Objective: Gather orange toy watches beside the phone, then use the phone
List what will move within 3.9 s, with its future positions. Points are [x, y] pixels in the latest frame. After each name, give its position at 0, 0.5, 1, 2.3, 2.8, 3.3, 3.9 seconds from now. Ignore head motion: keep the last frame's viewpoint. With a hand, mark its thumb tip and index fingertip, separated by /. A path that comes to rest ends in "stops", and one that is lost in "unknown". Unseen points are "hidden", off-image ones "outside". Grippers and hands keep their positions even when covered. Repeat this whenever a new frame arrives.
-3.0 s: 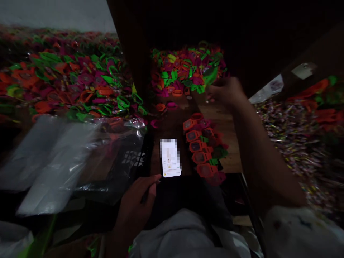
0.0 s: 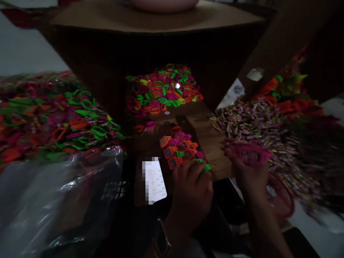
pink toy watch: [249, 153] [204, 189] [204, 183] hidden hidden hidden hidden
left hand: [210, 179]/[211, 173] [167, 164]/[171, 157] [211, 185]/[209, 171] [206, 182]/[207, 175] [209, 191]/[202, 177] [203, 188]/[203, 175] [190, 166]/[194, 161]
right hand: [224, 147]/[231, 144] [202, 189]/[201, 186] [200, 182]/[196, 182] [183, 142]/[182, 140] unknown

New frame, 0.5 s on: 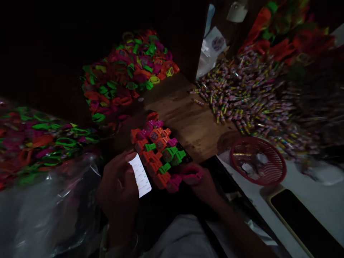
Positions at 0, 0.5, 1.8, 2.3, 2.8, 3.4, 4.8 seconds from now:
pink toy watch: [186, 176] [182, 172] hidden hidden hidden hidden [153, 169]
green toy watch: hidden hidden hidden hidden hidden [186, 167] [162, 152]
left hand: [128, 167]/[133, 156] [184, 177]/[180, 162] [181, 173]/[181, 165] [183, 183]/[176, 169] [178, 179]/[178, 166] [157, 162]/[161, 155] [161, 223]/[167, 204]
right hand: [182, 178]/[182, 175] [181, 171]/[176, 172] [142, 136]/[143, 134] unknown

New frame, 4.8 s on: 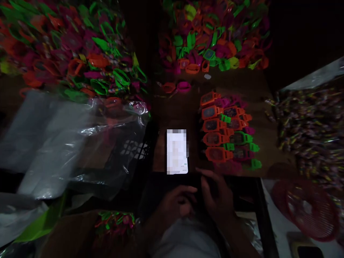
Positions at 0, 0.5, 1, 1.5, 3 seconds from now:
left hand: [192, 209]/[197, 194] [174, 180]/[187, 186] [174, 181]/[185, 182] stops
right hand: [203, 180]/[199, 174] [190, 175]/[186, 165] [187, 167]/[183, 159] [192, 167]/[193, 152] [189, 166]/[182, 155]

